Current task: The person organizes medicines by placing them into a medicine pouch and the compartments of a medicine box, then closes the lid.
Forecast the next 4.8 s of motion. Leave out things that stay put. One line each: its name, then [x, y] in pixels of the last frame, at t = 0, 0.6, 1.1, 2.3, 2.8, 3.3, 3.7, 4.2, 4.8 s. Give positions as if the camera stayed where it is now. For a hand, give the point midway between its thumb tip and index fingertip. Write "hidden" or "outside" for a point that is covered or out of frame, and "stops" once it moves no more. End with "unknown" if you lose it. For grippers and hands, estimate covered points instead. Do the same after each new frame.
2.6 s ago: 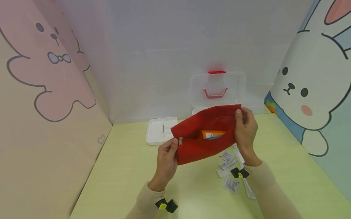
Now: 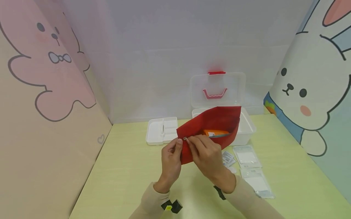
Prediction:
red zippered pouch: [209, 129] [206, 129] [201, 130] [188, 136] [187, 138] [186, 140] [189, 142] [195, 142] [205, 136]
left hand: [185, 139] [180, 139] [178, 140] [161, 140] [158, 140] [156, 141] [156, 139] [163, 139] [173, 129]
right hand: [186, 141] [187, 140] [192, 140] [218, 128] [227, 127] [225, 126] [222, 126] [224, 127] [236, 121]

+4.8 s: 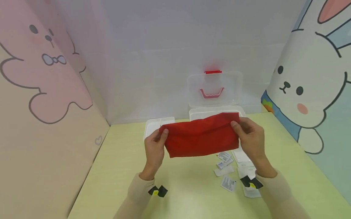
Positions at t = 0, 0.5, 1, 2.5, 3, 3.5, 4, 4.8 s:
red zippered pouch: [201, 136] [234, 115] [233, 106] [218, 121] [218, 122] [216, 121] [213, 123] [213, 123]
left hand: [168, 130] [185, 112] [194, 100] [196, 116] [196, 117] [194, 118] [192, 113] [174, 109]
right hand: [232, 121] [249, 107] [252, 96] [241, 116] [241, 118] [240, 118] [237, 112] [215, 104]

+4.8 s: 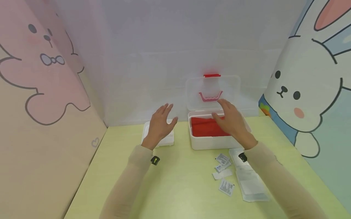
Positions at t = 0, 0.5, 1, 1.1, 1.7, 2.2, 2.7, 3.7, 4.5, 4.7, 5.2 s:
white compartment tray: [163, 137] [163, 137] [163, 137] [163, 137] [163, 137] [158, 133] [159, 133] [158, 122] [176, 129] [179, 136] [182, 153]
left hand: [174, 111] [155, 116] [142, 124] [140, 126] [137, 138] [140, 139] [143, 141] [139, 133] [153, 141] [156, 148] [159, 167]
right hand: [215, 107] [191, 112] [169, 125] [168, 127] [171, 137] [173, 139] [175, 140] [179, 128] [199, 139] [202, 144] [205, 162]

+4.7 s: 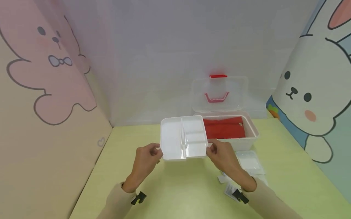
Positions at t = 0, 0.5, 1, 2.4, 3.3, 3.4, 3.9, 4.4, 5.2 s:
white compartment tray: [184, 138] [186, 156] [189, 169] [192, 174] stops
left hand: [160, 149] [163, 169] [167, 182] [172, 182] [192, 200] [191, 199] [185, 197] [172, 189] [170, 171]
right hand: [207, 146] [211, 165] [212, 178] [214, 170] [198, 156] [199, 156] [202, 157] [208, 163] [213, 176]

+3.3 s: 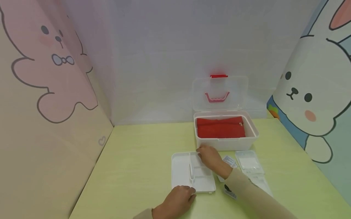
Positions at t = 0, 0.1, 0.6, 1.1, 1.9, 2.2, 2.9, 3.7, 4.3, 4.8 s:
left hand: [192, 198] [191, 197] [185, 196] [172, 187] [170, 170] [171, 164] [172, 161] stops
right hand: [199, 155] [199, 155] [202, 156] [208, 162] [213, 175] [214, 177] [213, 168] [230, 161] [230, 162] [230, 156]

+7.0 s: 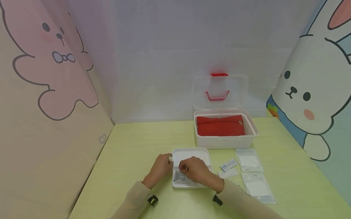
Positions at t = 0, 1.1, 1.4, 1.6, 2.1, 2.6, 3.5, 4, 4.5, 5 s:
right hand: [181, 171] [181, 172] [181, 172] [182, 169] [192, 160] [212, 152] [233, 160] [233, 162] [233, 157] [232, 150]

